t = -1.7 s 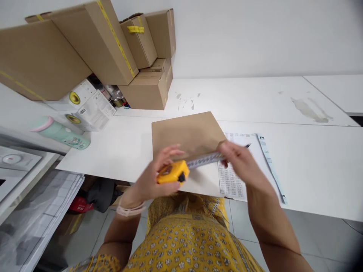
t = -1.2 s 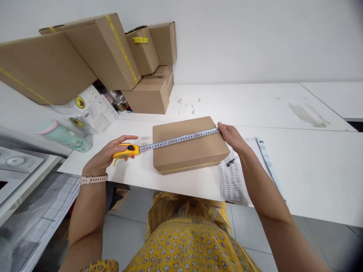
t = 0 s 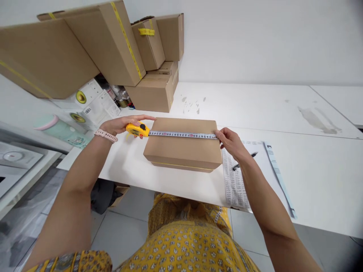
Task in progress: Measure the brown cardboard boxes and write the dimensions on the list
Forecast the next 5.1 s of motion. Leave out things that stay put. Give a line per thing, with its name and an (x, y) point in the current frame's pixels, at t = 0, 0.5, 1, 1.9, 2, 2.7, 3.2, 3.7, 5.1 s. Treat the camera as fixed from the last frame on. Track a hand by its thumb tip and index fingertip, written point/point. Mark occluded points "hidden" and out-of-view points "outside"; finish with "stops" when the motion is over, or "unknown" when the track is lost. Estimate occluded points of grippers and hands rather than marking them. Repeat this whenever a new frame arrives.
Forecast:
flat brown cardboard box: (183, 143) (195, 142) (194, 142) (195, 146) (195, 147) (195, 147) (197, 149) (206, 151) (206, 151)
yellow tape measure: (138, 130) (146, 135) (146, 132) (144, 145) (144, 148) (143, 152) (145, 151) (186, 215) (173, 212)
left hand: (144, 126)/(155, 120) (150, 127)/(160, 121) (152, 126)/(161, 121) (148, 138)/(157, 127) (147, 142)/(156, 128) (147, 149)/(155, 129) (151, 147)/(159, 127) (184, 193)/(194, 169) (179, 215)/(175, 186)
right hand: (215, 130)/(219, 139) (221, 127)/(218, 120) (222, 126)/(218, 120) (221, 125)/(216, 123) (220, 125)/(216, 124) (219, 127)/(222, 130) (221, 133)/(226, 137) (245, 113)/(242, 118) (267, 118)/(245, 124)

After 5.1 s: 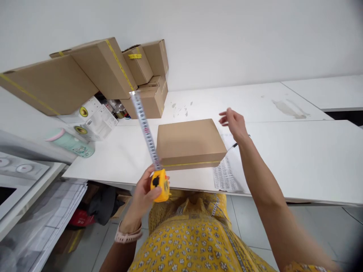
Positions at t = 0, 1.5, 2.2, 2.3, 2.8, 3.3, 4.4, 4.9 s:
flat brown cardboard box: (190, 143) (189, 131) (189, 130) (188, 129) (182, 136) (184, 136) stops
yellow tape measure: (161, 186) (195, 176) (201, 174) (199, 175) (186, 187) (184, 192) (145, 158) (143, 158)
black and clear pen: (234, 147) (234, 147) (234, 147) (234, 147) (234, 147) (234, 147) (251, 142) (262, 145)
paper list with blue edge: (232, 165) (232, 165) (232, 165) (232, 165) (232, 165) (232, 165) (232, 165) (230, 154)
left hand: (164, 186)/(162, 168) (200, 171)/(199, 167) (206, 173)/(204, 166) (204, 176)/(202, 166) (190, 193)/(189, 175) (187, 201)/(188, 176) (151, 159)/(148, 150) (168, 153)/(160, 137)
right hand: (227, 108)/(218, 117) (203, 107)/(194, 104) (204, 106)/(193, 107) (202, 106)/(194, 104) (194, 146)/(190, 140) (224, 162)/(225, 152) (245, 145)/(242, 145) (249, 151)/(255, 153)

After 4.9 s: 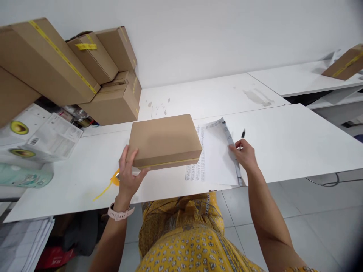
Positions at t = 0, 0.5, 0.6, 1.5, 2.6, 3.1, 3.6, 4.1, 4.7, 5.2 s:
flat brown cardboard box: (165, 141) (183, 114) stops
black and clear pen: (242, 139) (290, 159) (240, 123) (231, 108) (203, 99) (202, 102) stops
paper list with blue edge: (214, 153) (248, 163) (192, 170) (192, 176) (186, 174) (184, 174) stops
left hand: (148, 166)/(134, 149) (150, 157)/(147, 147) (129, 135)/(125, 125) (185, 123)/(185, 117) (185, 124)/(183, 118) stops
right hand: (231, 145)/(237, 147) (257, 132)/(267, 117) (223, 137)/(226, 124) (224, 107)/(218, 105) (184, 111)/(190, 116) (189, 116)/(192, 117) stops

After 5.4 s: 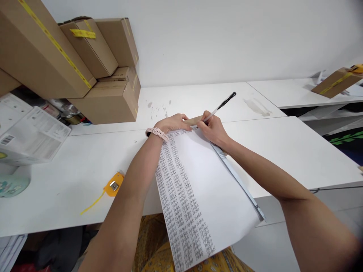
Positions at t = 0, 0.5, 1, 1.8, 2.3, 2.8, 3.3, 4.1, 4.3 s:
black and clear pen: (217, 110) (215, 110) (216, 110) (216, 109) (216, 109) (216, 108) (216, 108) (234, 106) (253, 138)
right hand: (200, 124)/(205, 124) (199, 124)/(204, 125) (200, 124)/(205, 124) (201, 124)/(205, 124) (201, 124)/(205, 124) (201, 124)/(205, 124) (202, 123)/(206, 123) (207, 115)/(212, 118) (250, 121)/(246, 120)

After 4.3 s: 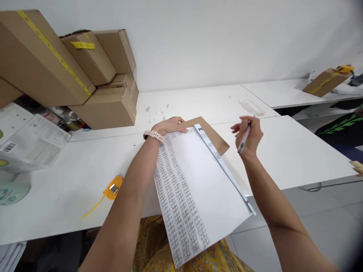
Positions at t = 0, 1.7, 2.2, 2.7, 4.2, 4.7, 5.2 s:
flat brown cardboard box: (208, 134) (208, 134) (208, 134) (208, 134) (168, 159) (168, 160) (163, 167)
yellow tape measure: (114, 188) (114, 184) (162, 199) (111, 187) (105, 174) (106, 175) (114, 199)
black and clear pen: (244, 138) (231, 160) stops
paper list with blue edge: (197, 190) (238, 154) stops
left hand: (188, 132)/(185, 126) (126, 181)/(119, 175) (164, 214)/(170, 177) (116, 188)/(126, 164) (111, 170)/(126, 161) (111, 171)/(126, 160) (121, 205)/(132, 168)
right hand: (240, 121)/(237, 121) (234, 144)/(236, 132) (192, 184)/(184, 185) (184, 168)/(191, 177) (192, 140)/(197, 141) (192, 139)/(197, 142) (198, 121)/(199, 127)

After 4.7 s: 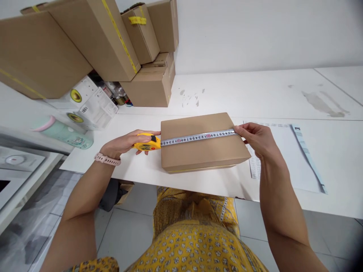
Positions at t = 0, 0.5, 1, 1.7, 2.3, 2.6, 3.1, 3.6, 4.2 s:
flat brown cardboard box: (202, 142) (202, 145) (201, 145) (202, 149) (203, 148) (214, 152) (216, 136) (213, 133) (211, 133)
yellow tape measure: (148, 142) (157, 160) (227, 205) (241, 216) (160, 198) (158, 166) (205, 197) (214, 204) (215, 205)
left hand: (153, 140)/(162, 134) (164, 166)/(171, 140) (242, 204)/(228, 186) (254, 211)/(238, 196) (161, 202)/(156, 180) (162, 169)/(158, 149) (216, 209)/(209, 179) (227, 213)/(219, 187) (227, 219)/(219, 192)
right hand: (233, 127)/(237, 131) (249, 105)/(249, 113) (202, 112)/(208, 117) (202, 115)/(212, 121) (261, 154)/(245, 139) (252, 140)/(248, 134) (247, 111)/(232, 112) (241, 114)/(222, 99) (237, 112)/(219, 105)

